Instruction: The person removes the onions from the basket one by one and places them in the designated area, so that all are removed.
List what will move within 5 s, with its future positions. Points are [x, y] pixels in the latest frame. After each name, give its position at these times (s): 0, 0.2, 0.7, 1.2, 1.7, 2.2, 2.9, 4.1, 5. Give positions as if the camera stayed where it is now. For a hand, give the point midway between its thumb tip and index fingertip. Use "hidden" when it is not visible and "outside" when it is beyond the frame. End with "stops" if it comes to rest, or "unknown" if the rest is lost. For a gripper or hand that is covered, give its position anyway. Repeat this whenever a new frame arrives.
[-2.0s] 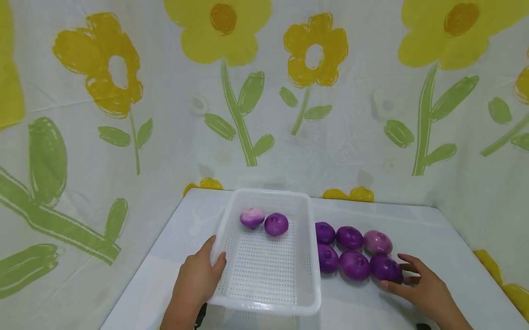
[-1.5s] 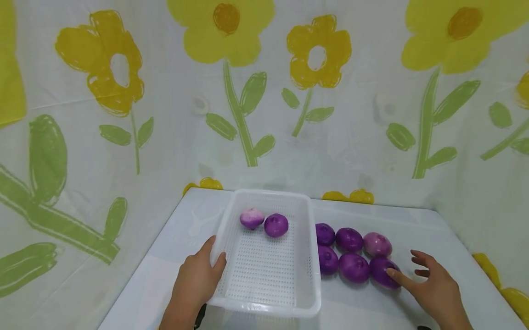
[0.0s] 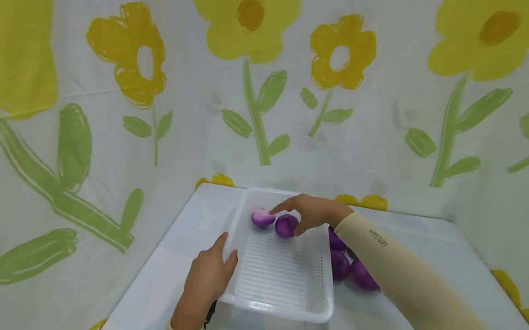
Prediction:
purple onion: [287, 226] [287, 226] [285, 226] [287, 232] [281, 237] [288, 238] [331, 254] [367, 276] [349, 291]
right hand: [282, 225] [281, 226] [286, 229] [284, 235] [280, 241] [282, 242] [328, 255] [364, 276] [345, 294]

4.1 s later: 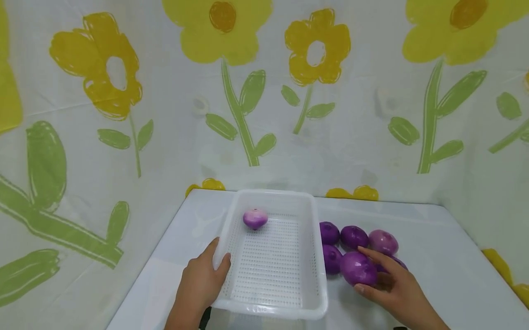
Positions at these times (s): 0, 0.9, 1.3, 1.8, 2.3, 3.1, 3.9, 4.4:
purple onion: [359, 269] [343, 285] [343, 291] stops
right hand: [356, 268] [339, 288] [340, 293] [339, 298] [343, 298] [344, 295] [350, 287] [352, 260]

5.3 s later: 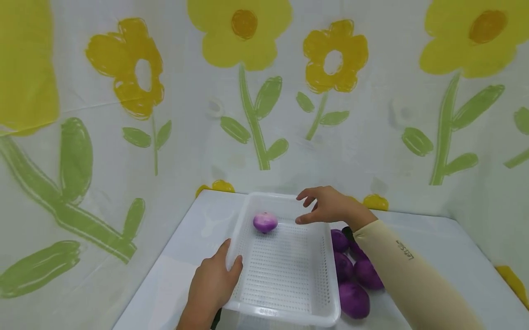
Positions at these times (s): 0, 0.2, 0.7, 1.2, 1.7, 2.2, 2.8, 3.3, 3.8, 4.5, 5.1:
purple onion with a pale pink side: [265, 223] [265, 223] [263, 223] [263, 222] [263, 227] [261, 238] [271, 253] [283, 259] [317, 277] [385, 302] [408, 323]
right hand: [296, 213] [283, 217] [267, 225] [263, 221] [264, 228] [262, 239] [273, 252] [284, 257] [324, 274] [394, 302] [412, 325]

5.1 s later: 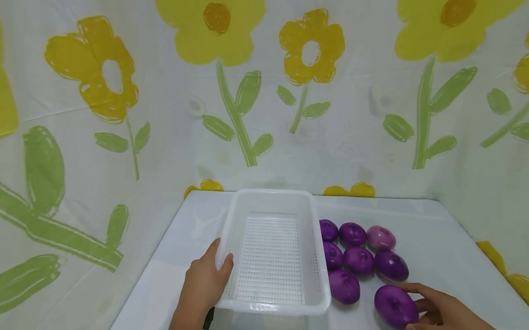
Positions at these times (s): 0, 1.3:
purple onion with a pale pink side: [396, 306] [381, 293]
right hand: [400, 307] [388, 302]

